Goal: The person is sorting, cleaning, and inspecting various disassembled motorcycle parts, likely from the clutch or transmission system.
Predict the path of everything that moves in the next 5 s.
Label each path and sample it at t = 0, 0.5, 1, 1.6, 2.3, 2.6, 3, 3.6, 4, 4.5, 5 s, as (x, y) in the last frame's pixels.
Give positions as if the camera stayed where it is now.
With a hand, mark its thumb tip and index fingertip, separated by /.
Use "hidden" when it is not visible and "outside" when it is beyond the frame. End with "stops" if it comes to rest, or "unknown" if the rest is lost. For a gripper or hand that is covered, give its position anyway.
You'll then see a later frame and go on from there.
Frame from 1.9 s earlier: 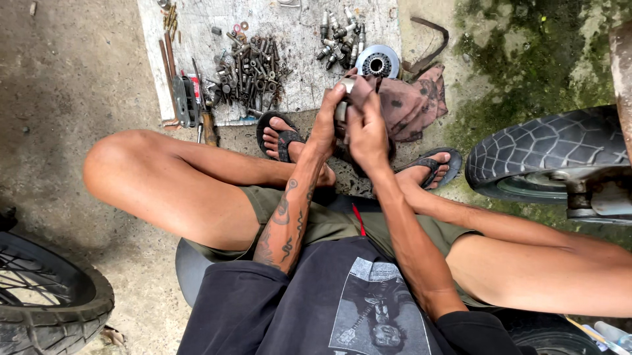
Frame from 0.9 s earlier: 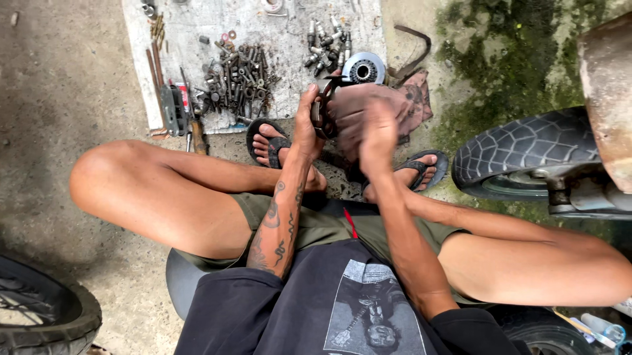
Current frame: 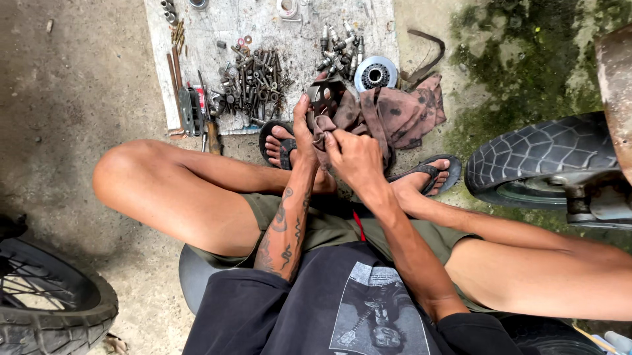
dark perforated clutch basket: (324, 102) (322, 98) (330, 98) (337, 101) (343, 107) (349, 90) (357, 76) (352, 114) hidden hidden hidden
stained pink rag: (387, 116) (386, 118) (386, 116) (390, 115) (397, 116) (406, 116) (419, 102) (380, 146) (373, 112) (381, 82) (400, 119)
grey motorcycle seat: (197, 274) (197, 274) (197, 274) (197, 274) (197, 274) (197, 274) (197, 274) (197, 274) (349, 229) (341, 238) (200, 311)
left hand: (303, 81)/(329, 73) (301, 81)/(322, 73) (311, 87)/(330, 78) (322, 97)/(331, 81) (336, 97)/(343, 81) (349, 95)/(351, 75) (363, 60)/(360, 48) (381, 114)/(386, 100) (339, 100)/(344, 91) (351, 86)/(353, 67) (368, 117)/(368, 97)
right hand: (324, 135)/(335, 148) (331, 132)/(331, 128) (322, 133)/(325, 125) (331, 127)/(335, 127) (346, 107)/(340, 129) (356, 73)/(346, 79) (364, 61)/(354, 52) (389, 97)/(380, 77) (341, 191)/(339, 194) (322, 197)/(331, 203) (336, 187)/(353, 198)

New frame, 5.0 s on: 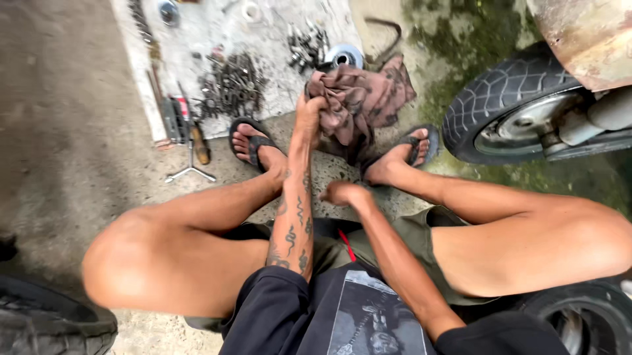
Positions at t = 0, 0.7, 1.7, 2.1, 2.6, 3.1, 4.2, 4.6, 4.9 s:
dark perforated clutch basket: hidden (315, 138) (310, 147) (317, 150) (321, 150) (304, 140) (297, 140) (302, 146) (307, 146)
stained pink rag: (357, 104) (356, 137) (352, 132) (355, 131) (354, 128) (356, 127) (349, 133) (358, 129) (358, 128)
left hand: (331, 105)/(328, 89) (309, 121)/(322, 113) (299, 133)/(310, 133) (311, 134)/(323, 124) (309, 130)/(323, 131) (263, 124)/(298, 119) (285, 125)/(300, 113) (297, 128)/(310, 124) (305, 132)/(308, 119)
right hand: (316, 192)/(333, 200) (339, 134)/(341, 126) (324, 152)/(326, 160) (330, 146)/(330, 156) (345, 148)/(343, 151) (348, 135)/(341, 133) (297, 165)/(303, 153) (306, 161)/(307, 160) (307, 159)/(307, 167)

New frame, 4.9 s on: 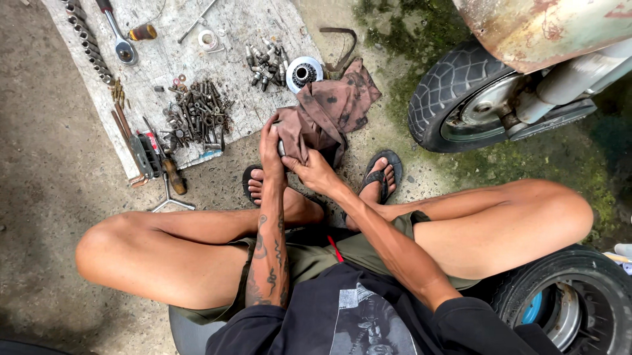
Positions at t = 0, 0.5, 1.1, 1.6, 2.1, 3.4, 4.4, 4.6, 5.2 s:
dark perforated clutch basket: (280, 140) (276, 139) (271, 145) (265, 147) (260, 141) (266, 141) (280, 138) (275, 144) (277, 145)
stained pink rag: (326, 110) (331, 115) (323, 121) (322, 118) (388, 140) (373, 147) stops
silver splined clutch hub: (303, 74) (303, 74) (303, 74) (303, 74) (303, 74) (295, 73) (338, 134) (333, 135) (353, 128)
left hand: (275, 126)/(276, 111) (251, 125)/(264, 108) (250, 126)/(256, 114) (244, 129)/(247, 116) (240, 127)/(246, 117) (244, 127)/(251, 118) (258, 123)/(268, 115) (255, 127)/(265, 119) (256, 129)/(268, 121)
right hand: (282, 154)/(284, 162) (320, 118)/(329, 121) (311, 132)/(316, 132) (335, 117)/(344, 106) (444, 115)/(442, 101) (291, 84)/(296, 63) (346, 136)/(338, 134) (342, 136)/(333, 135) (355, 131)/(361, 121)

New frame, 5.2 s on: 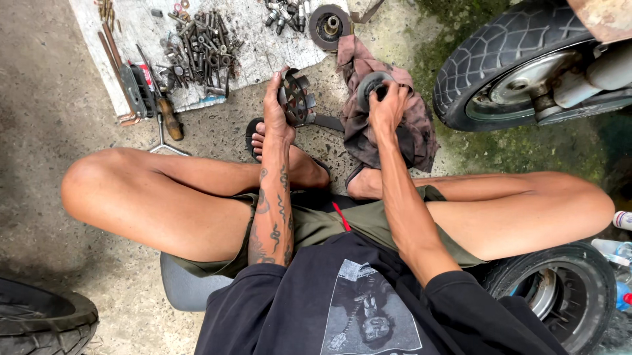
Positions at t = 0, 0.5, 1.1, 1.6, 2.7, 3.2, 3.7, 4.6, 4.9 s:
dark perforated clutch basket: (296, 97) (294, 95) (293, 85) (291, 88) (290, 87) (289, 86) (292, 91) (285, 85) (274, 74)
stack of dark clutch plates: (330, 27) (330, 27) (325, 28) (323, 34) outside outside stops
perforated metal plate with shaft: (332, 25) (332, 25) (332, 25) (332, 25) (332, 25) (320, 32) (319, 37) (316, 60) (325, 53)
left hand: (276, 75)/(288, 67) (274, 71)/(285, 66) (273, 60)/(283, 56) (273, 64)/(281, 60) (270, 63)/(279, 58) (270, 62)/(278, 60) (270, 69)/(280, 67) (257, 61)/(269, 61) (239, 53)/(259, 47)
right hand: (376, 95)/(384, 84) (342, 51)/(349, 38) (330, 33)/(334, 28) (312, 59)/(322, 42) (326, 10)/(337, 1) (316, 57)/(326, 47) (316, 63)/(323, 57) (312, 68)/(322, 57) (327, 58)/(332, 51)

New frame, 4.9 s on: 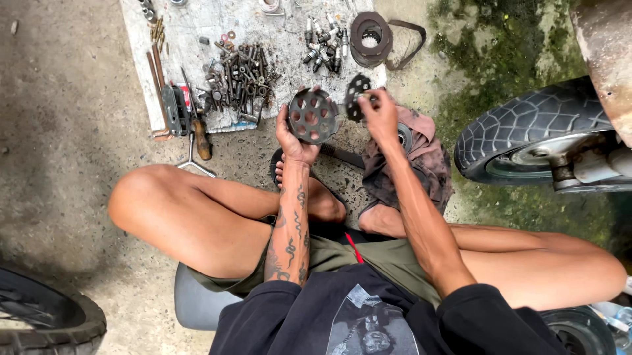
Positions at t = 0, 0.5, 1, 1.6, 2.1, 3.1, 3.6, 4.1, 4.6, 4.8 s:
dark perforated clutch basket: (312, 115) (318, 141) (303, 110) (298, 92) stops
perforated metal plate with shaft: (359, 98) (386, 146) (375, 146) (379, 142) (339, 138) (322, 150) (301, 143) (303, 136) (307, 131) (290, 141)
small metal ring: hidden hidden hidden hidden hidden (325, 149) (348, 135) (336, 85) stops
left hand: (284, 96)/(302, 91) (285, 124)/(317, 98) (303, 115)/(284, 104) (293, 99)/(282, 97) (294, 121)/(314, 117) (299, 122)/(327, 113) (282, 125)/(299, 122) (281, 118)/(290, 115) (270, 120)/(284, 118) (263, 128)/(284, 121)
right hand: (360, 101)/(365, 94) (395, 133)/(384, 124) (384, 145)/(382, 139) (391, 141)/(383, 139) (346, 131)/(334, 127) (329, 162)/(333, 139) (343, 140)/(349, 122) (338, 104)/(350, 92) (338, 131)/(334, 125) (317, 130)/(307, 136)

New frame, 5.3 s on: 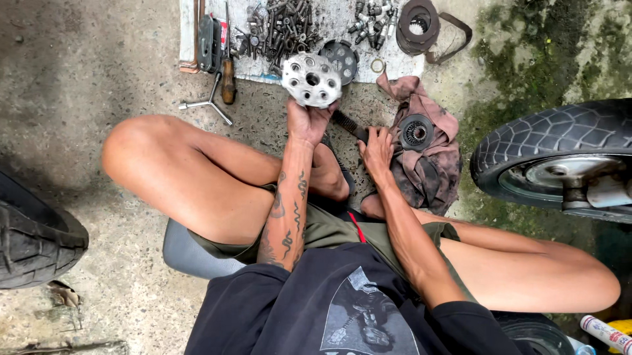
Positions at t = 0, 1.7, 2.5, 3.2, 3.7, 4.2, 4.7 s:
perforated metal plate with shaft: (312, 80) (339, 100) (334, 98) (341, 98) (352, 104) (345, 102) (343, 96)
dark wire brush: (354, 127) (356, 100) (369, 89) (369, 95) (350, 109) (383, 95) (341, 112)
left hand: (301, 82)/(313, 76) (304, 128)/(294, 123) (309, 104)/(291, 104) (341, 85)/(347, 86) (342, 87)/(353, 91) (342, 90)/(349, 93) (311, 125)/(308, 125)
right hand: (359, 143)/(368, 130) (366, 136)/(371, 112) (371, 129)/(378, 106) (372, 134)/(377, 110) (360, 145)/(364, 122) (375, 133)/(379, 110) (354, 150)/(357, 126)

